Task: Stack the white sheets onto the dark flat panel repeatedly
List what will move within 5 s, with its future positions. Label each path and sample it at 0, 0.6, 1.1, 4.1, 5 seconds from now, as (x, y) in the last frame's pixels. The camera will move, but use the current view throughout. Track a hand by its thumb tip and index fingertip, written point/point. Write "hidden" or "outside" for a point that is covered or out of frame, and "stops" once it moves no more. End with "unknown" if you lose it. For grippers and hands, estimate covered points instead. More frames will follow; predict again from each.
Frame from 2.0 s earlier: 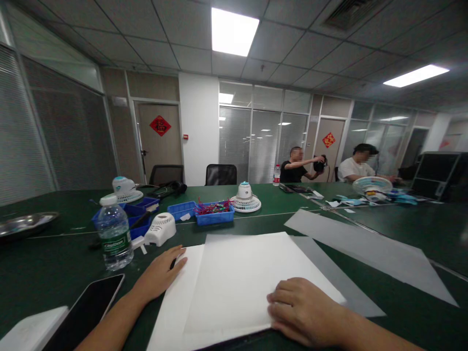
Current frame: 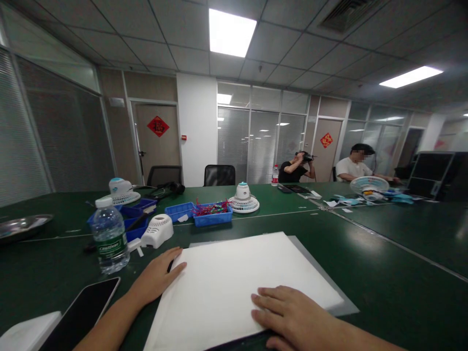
dark flat panel: (238, 343) (238, 343) (238, 343) (243, 314) (231, 332)
translucent film sheet: (256, 283) (245, 282) stops
left hand: (184, 263)/(182, 250) (187, 262)/(184, 249) (186, 261)/(183, 249) (162, 246)/(175, 248) (188, 262)/(182, 261)
right hand: outside/(253, 318) (279, 346)/(257, 297) (278, 343)/(262, 297) unknown

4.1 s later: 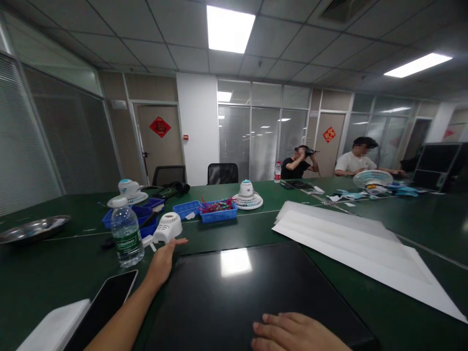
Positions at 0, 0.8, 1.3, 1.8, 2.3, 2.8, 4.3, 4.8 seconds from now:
dark flat panel: (252, 297) (241, 312) stops
translucent film sheet: (336, 219) (336, 219) (340, 230) (286, 255) (231, 275) (231, 275) hidden hidden
translucent film sheet: hidden hidden hidden hidden (337, 217) (343, 231) (239, 269) (233, 271)
left hand: (177, 239)/(187, 242) (200, 253)/(194, 253) (193, 254)/(191, 246) (186, 247)/(182, 242) (183, 258)/(183, 245) (180, 254)/(182, 242) (189, 254)/(185, 241) (187, 255)/(188, 248)

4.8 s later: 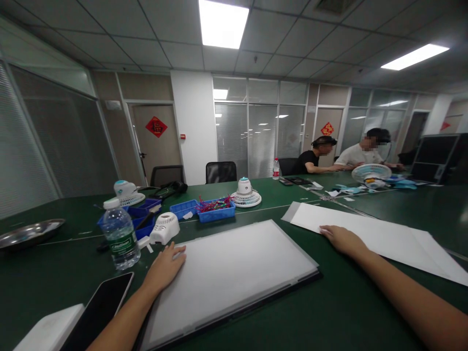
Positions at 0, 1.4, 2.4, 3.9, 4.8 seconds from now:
dark flat panel: (241, 311) (241, 311) (241, 311) (241, 311) (220, 316)
opaque white sheet: (373, 235) (370, 237) (255, 263) (228, 271) (223, 266)
left hand: (182, 256)/(184, 249) (172, 262)/(180, 246) (186, 253)/(180, 247) (178, 259)/(178, 245) (177, 250)/(183, 249)
right hand: (324, 230)/(323, 229) (325, 232)/(327, 232) (297, 238)/(299, 233) (288, 253)/(286, 236) (282, 296)/(262, 288)

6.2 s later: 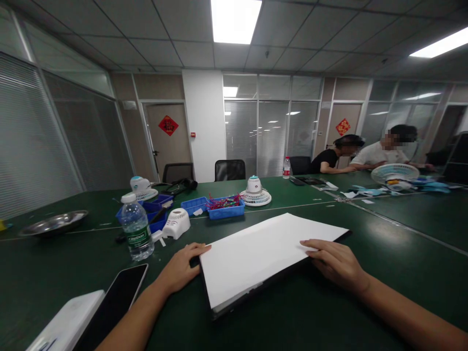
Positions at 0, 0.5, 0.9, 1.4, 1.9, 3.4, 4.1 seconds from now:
dark flat panel: (267, 279) (309, 248) (363, 241) (355, 240) (307, 284) (258, 311) (258, 311)
opaque white sheet: (263, 252) hidden hidden hidden (358, 231) (264, 252) (253, 266)
left hand: (206, 263)/(212, 247) (204, 257)/(201, 237) (204, 256)/(201, 238) (201, 257)/(199, 239) (198, 243)/(199, 237) (188, 265)/(192, 254) (201, 278)/(199, 263)
right hand: (314, 257)/(309, 255) (353, 242)/(344, 230) (396, 238)/(387, 231) (394, 238)/(374, 226) (387, 341)/(343, 308) (302, 281)/(291, 277) (333, 237)/(329, 218)

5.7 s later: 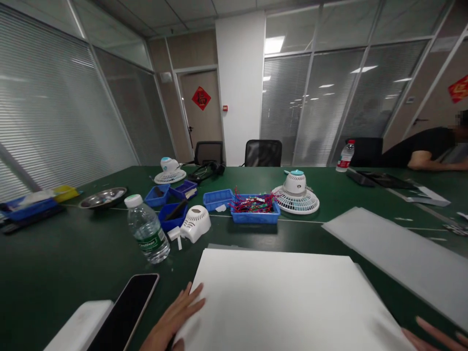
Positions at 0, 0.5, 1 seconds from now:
translucent film sheet: hidden outside (303, 342)

